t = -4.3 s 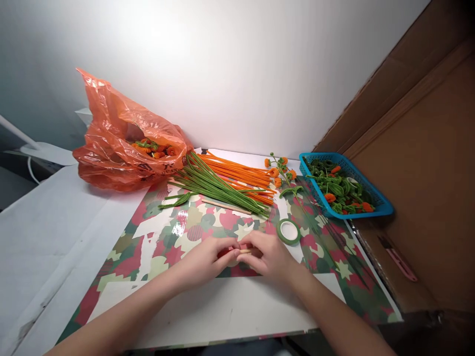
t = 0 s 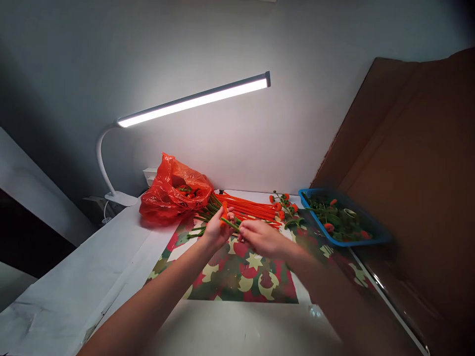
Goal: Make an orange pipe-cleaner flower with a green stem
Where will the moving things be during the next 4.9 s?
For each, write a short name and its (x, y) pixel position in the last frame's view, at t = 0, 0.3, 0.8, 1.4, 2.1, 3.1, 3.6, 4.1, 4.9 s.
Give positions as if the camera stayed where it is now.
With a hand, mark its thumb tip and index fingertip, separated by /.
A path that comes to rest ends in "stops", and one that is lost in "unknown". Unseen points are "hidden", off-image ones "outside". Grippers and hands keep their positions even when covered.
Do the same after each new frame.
orange pipe-cleaner coil: (224, 213) (225, 204) (225, 203) (223, 200) (230, 207) (235, 210) (239, 200) (244, 203) (248, 206)
green pipe cleaner: (256, 243) (257, 265) (254, 258) (247, 243) (248, 236) (249, 217) (253, 202) (254, 205) (255, 207)
left hand: (225, 206)/(231, 209) (223, 194)/(230, 196) (222, 193)/(229, 196) (220, 189)/(227, 197) (227, 194)/(233, 203) (223, 195)/(225, 194) (222, 189)/(226, 193) (231, 193)/(231, 197) (237, 197)/(237, 202)
right hand: (239, 227)/(243, 236) (231, 225)/(233, 233) (234, 225)/(234, 233) (237, 231)/(242, 235) (240, 228)/(244, 233) (252, 219)/(250, 216) (264, 204)/(263, 202) (260, 207)/(262, 206) (258, 208)/(261, 208)

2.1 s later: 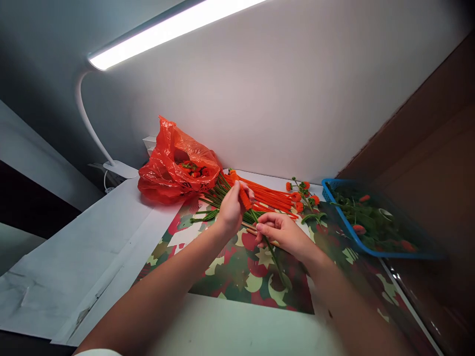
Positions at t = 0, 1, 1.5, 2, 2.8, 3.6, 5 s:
orange pipe-cleaner coil: (242, 195) (246, 198) (253, 188) (260, 192) (264, 197) (263, 199) (267, 244)
green pipe cleaner: (263, 235) (264, 210) (271, 192) (272, 195) (273, 199) (271, 201) (263, 208)
left hand: (239, 178)/(246, 190) (233, 179)/(235, 178) (232, 171)/(237, 177) (244, 178)/(243, 182) (252, 183)/(250, 188) (254, 187)/(252, 190) (266, 231)/(257, 240)
right hand: (254, 225)/(257, 229) (269, 214)/(265, 209) (287, 197)/(283, 193) (280, 199)/(281, 198) (279, 201)/(280, 199) (275, 203)/(274, 202) (265, 216)/(263, 221)

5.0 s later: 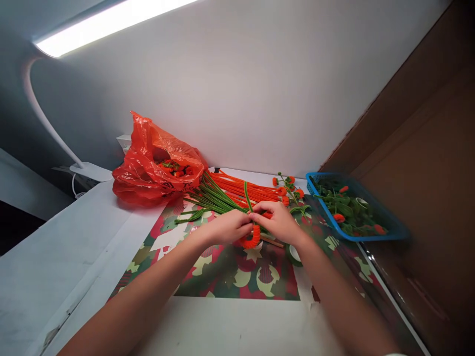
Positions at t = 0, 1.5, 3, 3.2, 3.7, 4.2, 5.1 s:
orange pipe-cleaner coil: (253, 239) (245, 204) (241, 203) (240, 193) (244, 199) (248, 202) (252, 201)
green pipe cleaner: (249, 205) (253, 203) (252, 201) (254, 193) (257, 194) (259, 196) (263, 201)
left hand: (252, 227)/(243, 236) (249, 201)/(248, 199) (246, 197)/(243, 192) (240, 191)/(236, 188) (246, 198)/(241, 196) (248, 201)/(245, 198) (251, 203)/(247, 198)
right hand: (250, 212)/(249, 217) (267, 205)/(251, 196) (260, 201)/(257, 200) (258, 201)/(262, 194) (261, 199)/(262, 197) (266, 196)/(263, 196) (264, 197)/(263, 197)

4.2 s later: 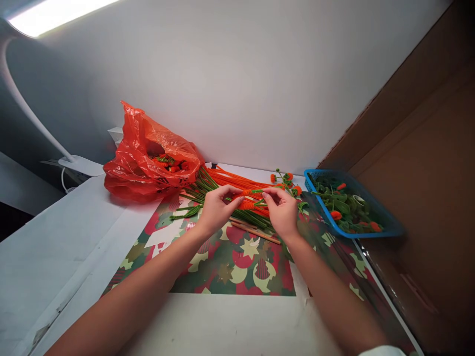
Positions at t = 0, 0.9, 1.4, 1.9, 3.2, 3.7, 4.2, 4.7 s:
orange pipe-cleaner coil: (245, 199) (250, 198) (250, 197) (249, 199) (251, 195) (255, 201) (266, 198) (251, 210)
green pipe cleaner: (257, 193) (261, 197) (258, 202) (256, 202) (265, 186) (266, 196) (276, 187) (265, 194)
left hand: (246, 197)/(243, 195) (248, 199)/(244, 195) (248, 199)/(245, 196) (249, 200)/(245, 197) (237, 183)/(240, 193) (248, 197)/(243, 206) (247, 208)/(245, 212) (255, 203)/(246, 215)
right hand: (264, 193)/(261, 192) (262, 194)/(260, 194) (259, 195)/(259, 195) (256, 197)/(256, 197) (259, 194)/(260, 190) (265, 187)/(263, 197) (277, 182)/(272, 188) (259, 191)/(255, 199)

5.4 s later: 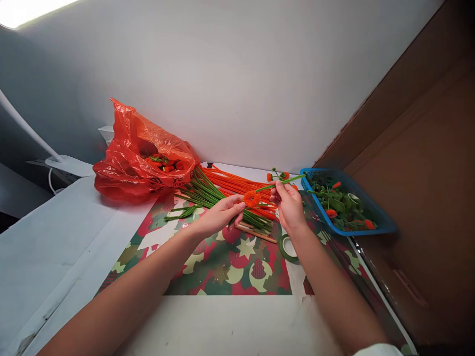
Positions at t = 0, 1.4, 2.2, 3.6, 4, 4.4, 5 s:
orange pipe-cleaner coil: (252, 199) (250, 208) (250, 209) (255, 206) (253, 203) (253, 202) (250, 208)
green pipe cleaner: (267, 187) (265, 191) (269, 191) (274, 190) (277, 193) (276, 194) (272, 196)
left hand: (250, 203)/(244, 210) (254, 208)/(252, 207) (255, 210)/(248, 217) (256, 220)/(235, 213) (254, 214)/(250, 209) (252, 210)/(248, 206) (254, 210)/(250, 214)
right hand: (274, 180)/(270, 185) (254, 192)/(250, 196) (260, 188)/(260, 196) (258, 188)/(254, 194) (259, 191)/(255, 191) (259, 189)/(257, 194) (253, 193)/(251, 197)

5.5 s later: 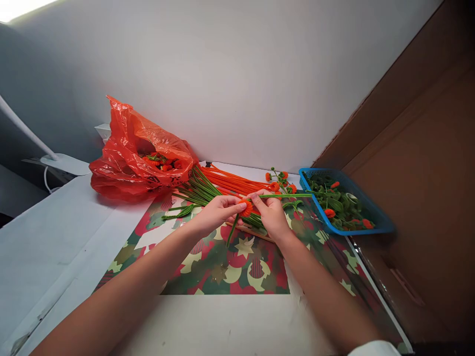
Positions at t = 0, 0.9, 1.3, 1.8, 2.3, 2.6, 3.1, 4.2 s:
green pipe cleaner: (272, 196) (277, 196) (277, 198) (273, 195) (271, 192) (275, 193) (278, 194) (281, 190)
left hand: (250, 205)/(244, 214) (249, 201)/(242, 210) (249, 202)/(241, 217) (245, 199)/(250, 208) (247, 203)/(244, 213) (249, 208)/(243, 198) (249, 213)/(243, 205) (245, 208)/(247, 209)

